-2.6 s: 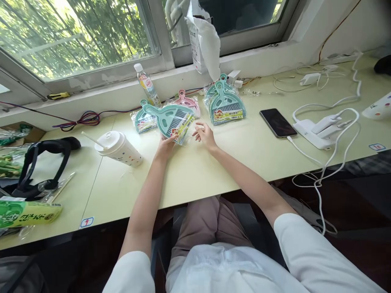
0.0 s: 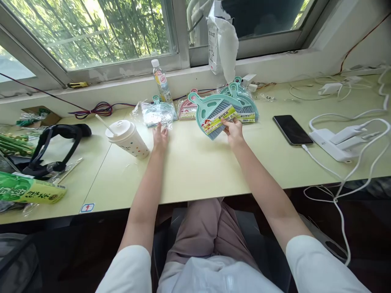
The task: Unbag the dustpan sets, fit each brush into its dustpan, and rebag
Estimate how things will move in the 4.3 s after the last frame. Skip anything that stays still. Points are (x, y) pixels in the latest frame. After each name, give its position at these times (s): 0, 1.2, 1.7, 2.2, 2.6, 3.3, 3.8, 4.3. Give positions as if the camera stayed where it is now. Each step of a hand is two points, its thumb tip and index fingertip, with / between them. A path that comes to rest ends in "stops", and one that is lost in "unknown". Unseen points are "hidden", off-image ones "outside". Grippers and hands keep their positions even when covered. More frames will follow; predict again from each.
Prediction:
teal dustpan: (214, 113) (206, 138) (189, 140) (192, 143) (198, 145) (207, 144) stops
small teal brush: (212, 111) (197, 145) (237, 123) (239, 149) (239, 149) (200, 148) (202, 151) (199, 149)
yellow paper label: (218, 119) (247, 142) stops
left hand: (163, 122)/(156, 120) (188, 127)/(192, 134) (176, 127)/(179, 134) (176, 132)/(176, 139) (182, 134)/(182, 141) (181, 137)/(185, 126) (184, 139)/(191, 137) (183, 135)/(187, 127)
right hand: (218, 118)/(222, 115) (194, 134)/(194, 131) (229, 114)/(236, 112) (233, 141)/(237, 137) (234, 138)/(234, 130) (198, 140)/(197, 136) (195, 143)/(194, 138) (195, 142)/(194, 139)

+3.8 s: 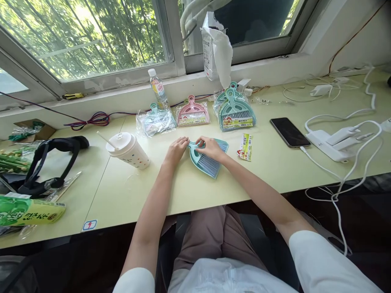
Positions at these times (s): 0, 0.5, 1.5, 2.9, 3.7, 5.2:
teal dustpan: (210, 153) (207, 152) (183, 129) (189, 126) (195, 122) (194, 129)
small teal brush: (203, 157) (201, 155) (181, 128) (186, 125) (192, 120) (191, 128)
yellow paper label: (246, 146) (246, 146) (231, 161) (196, 129) (201, 126) (201, 130)
left hand: (185, 146)/(192, 143) (183, 142)/(187, 134) (184, 137)/(179, 131) (192, 135)/(184, 125) (175, 130)/(169, 121) (166, 144)/(174, 143)
right hand: (197, 150)/(196, 145) (197, 149)/(196, 145) (235, 156)/(230, 153) (196, 131)/(199, 126) (201, 130)/(203, 126) (203, 134)/(204, 130)

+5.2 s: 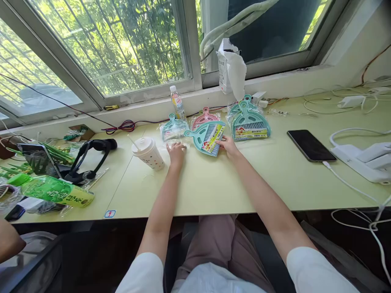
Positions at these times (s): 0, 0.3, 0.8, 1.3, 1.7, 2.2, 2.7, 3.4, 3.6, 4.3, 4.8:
small teal brush: (204, 136) (202, 138) (200, 139) (199, 135) (199, 134) (199, 134) (199, 134) (202, 132) (202, 131) (204, 132) (208, 128)
clear plastic bag: (175, 135) (173, 138) (173, 135) (175, 128) (176, 124) (183, 126) (193, 131) (200, 131) (201, 131) (206, 134) (210, 132)
left hand: (180, 149)/(187, 148) (182, 148)/(178, 140) (174, 148)/(180, 139) (184, 141)/(183, 134) (175, 134)/(173, 132) (187, 141)/(181, 131) (193, 142)/(196, 140) (204, 144)/(204, 142) (200, 141)/(201, 138) (201, 141)/(199, 138) (206, 142)/(205, 139)
right hand: (215, 141)/(216, 138) (213, 144)/(214, 140) (211, 144)/(212, 140) (209, 143)/(210, 139) (207, 142)/(209, 138) (208, 141)/(211, 138) (206, 142)/(209, 138) (207, 140)/(211, 138) (208, 140)/(211, 137) (211, 143)/(213, 139) (212, 140)/(216, 136)

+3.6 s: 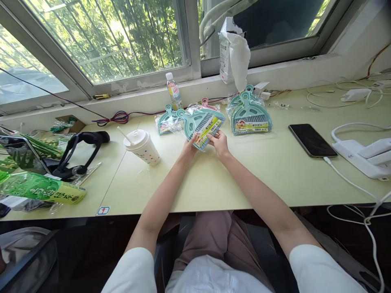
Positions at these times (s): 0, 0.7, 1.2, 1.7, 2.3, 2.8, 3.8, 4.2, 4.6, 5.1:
small teal brush: (200, 125) (203, 126) (206, 121) (205, 123) (206, 119) (205, 122) (204, 122) (205, 125) (200, 122) (194, 127)
clear plastic bag: (199, 124) (204, 127) (208, 125) (206, 128) (208, 123) (207, 126) (206, 126) (207, 129) (202, 126) (196, 129)
yellow paper label: (206, 131) (209, 133) (212, 130) (210, 132) (212, 128) (211, 130) (209, 131) (210, 133) (206, 130) (198, 132)
left hand: (198, 135)/(199, 132) (199, 135)/(197, 132) (204, 136)/(203, 133) (207, 136)/(204, 133) (206, 135)/(202, 133) (203, 135)/(197, 130) (204, 137)/(198, 133) (204, 138)/(198, 134) (200, 137)/(195, 133) (190, 138)/(186, 133)
right hand: (206, 134)/(210, 131) (209, 137)/(212, 132) (211, 134)/(215, 130) (209, 134)/(214, 130) (210, 134)/(215, 128) (210, 134)/(212, 128) (209, 135)/(212, 133) (210, 135)/(213, 134) (209, 133)/(209, 133) (215, 136)/(209, 126)

